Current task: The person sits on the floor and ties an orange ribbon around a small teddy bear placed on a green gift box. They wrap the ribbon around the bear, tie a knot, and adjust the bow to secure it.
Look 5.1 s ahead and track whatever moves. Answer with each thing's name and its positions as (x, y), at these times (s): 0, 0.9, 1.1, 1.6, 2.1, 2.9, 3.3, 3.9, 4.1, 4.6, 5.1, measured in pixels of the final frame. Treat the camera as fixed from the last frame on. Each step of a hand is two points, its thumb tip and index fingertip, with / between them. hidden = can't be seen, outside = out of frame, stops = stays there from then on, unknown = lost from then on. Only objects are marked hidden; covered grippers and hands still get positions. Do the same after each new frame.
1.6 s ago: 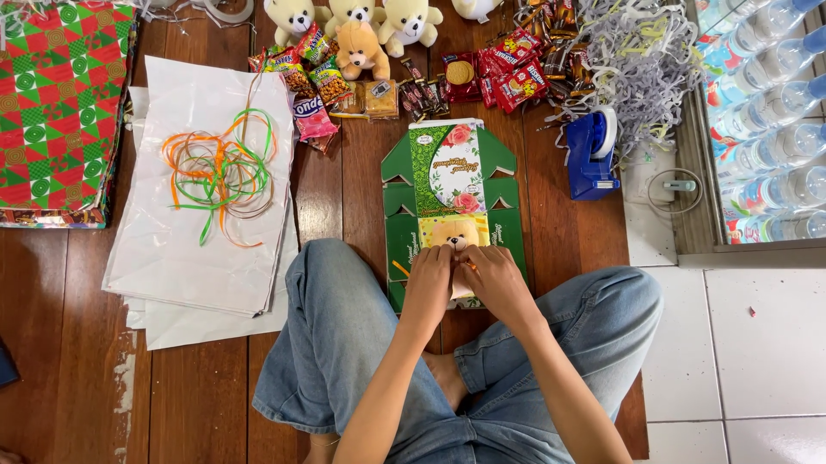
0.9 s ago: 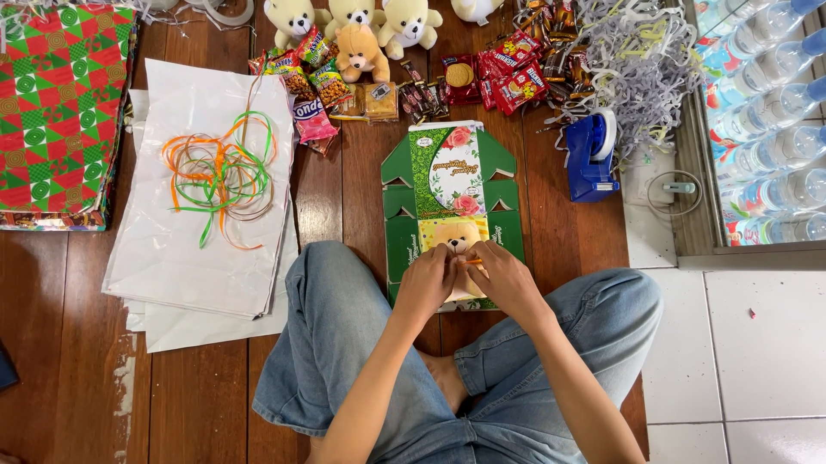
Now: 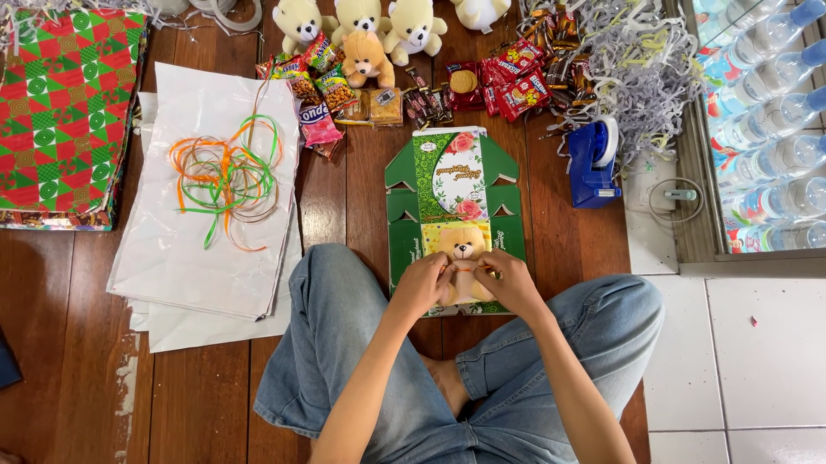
left hand: (456, 268)/(443, 275) (455, 270)/(438, 282) (455, 269)/(437, 280) (454, 268)/(436, 282) (456, 268)/(444, 280) (456, 268)/(445, 281) (451, 262)/(445, 275) (446, 258)/(454, 269) (447, 264)/(458, 268) (449, 270)/(459, 265) (453, 270)/(462, 245)
right hand: (476, 268)/(483, 278) (473, 266)/(482, 278) (474, 267)/(481, 280) (475, 266)/(483, 280) (478, 265)/(483, 279) (480, 253)/(472, 268) (469, 260)/(464, 272) stops

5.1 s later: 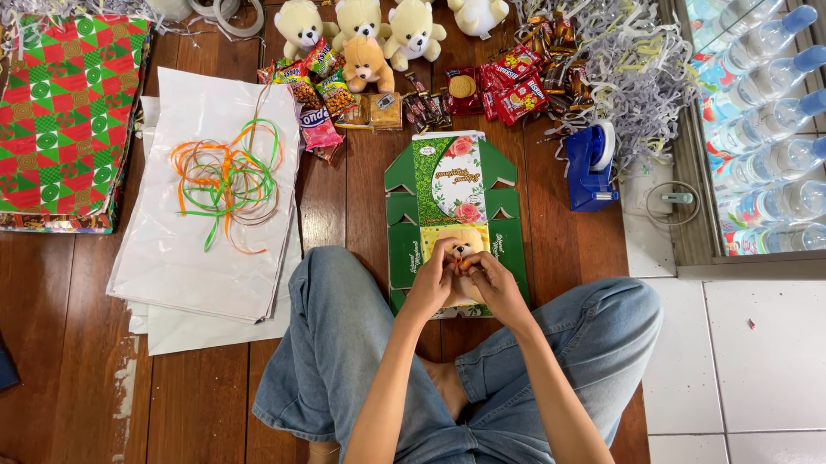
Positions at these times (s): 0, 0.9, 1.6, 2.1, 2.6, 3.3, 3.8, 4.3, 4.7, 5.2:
left hand: (451, 271)/(461, 246) (453, 267)/(455, 260) (453, 267)/(456, 260) (453, 267)/(456, 260) (452, 266)/(455, 258) (452, 268)/(463, 258) (451, 269)/(463, 265) (452, 268)/(457, 261) (452, 265)/(450, 260) (455, 272)/(459, 262)

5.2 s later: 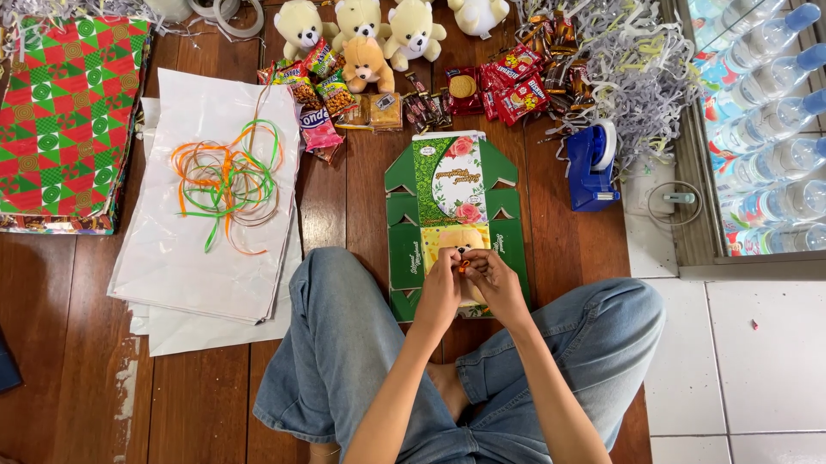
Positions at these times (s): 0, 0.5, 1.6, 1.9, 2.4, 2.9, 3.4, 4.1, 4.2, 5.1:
left hand: (456, 273)/(460, 263) (458, 271)/(461, 263) (454, 267)/(452, 267) (455, 268)/(452, 268) (463, 269)/(460, 271) (459, 268)/(457, 271) (456, 272)/(454, 276) (423, 282)/(428, 279) (434, 284)/(437, 280) (436, 273)/(430, 255)
right hand: (467, 267)/(464, 255) (469, 266)/(463, 262) (464, 277)/(458, 275) (463, 277)/(458, 274) (469, 272)/(469, 267) (470, 270)/(470, 262) (486, 260)/(487, 256) (498, 277)/(495, 270) (490, 287)/(488, 277) (494, 287)/(494, 266)

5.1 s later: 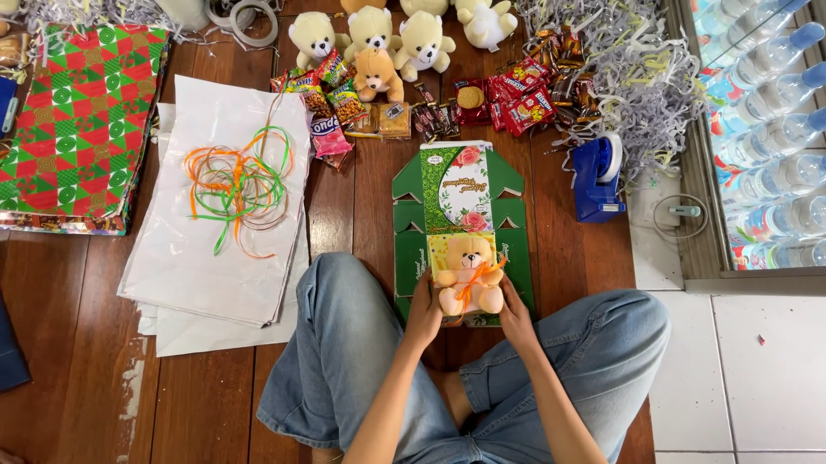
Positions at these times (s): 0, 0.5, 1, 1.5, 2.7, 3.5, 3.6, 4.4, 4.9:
small tan teddy bear: (470, 275) (479, 276) (489, 288) (462, 300) (434, 239) (474, 235) (484, 242) (458, 284) (467, 277)
yellow patterned gift box: (463, 275) (467, 273) (476, 273) (467, 264) (471, 260) (468, 268) (463, 262) (452, 247) (467, 241)
orange ribbon: (475, 277) (484, 283) (495, 299) (456, 322) hidden (463, 214) (475, 215) (470, 265) (468, 295)
left hand: (443, 278)/(436, 261) (442, 276)/(427, 252) (455, 285)/(440, 249) (435, 279)/(429, 246) (454, 256)/(458, 228) (435, 258)/(422, 239) (431, 232)/(429, 211) (421, 212)/(424, 197) (439, 267)/(425, 238)
right hand: (499, 294)/(499, 274) (500, 293)/(494, 269) (514, 286)/(496, 276) (500, 291)/(500, 268) (493, 307)/(482, 288) (501, 290)/(509, 262) (486, 313)/(495, 282) (485, 294)/(465, 291) (497, 265)/(498, 242)

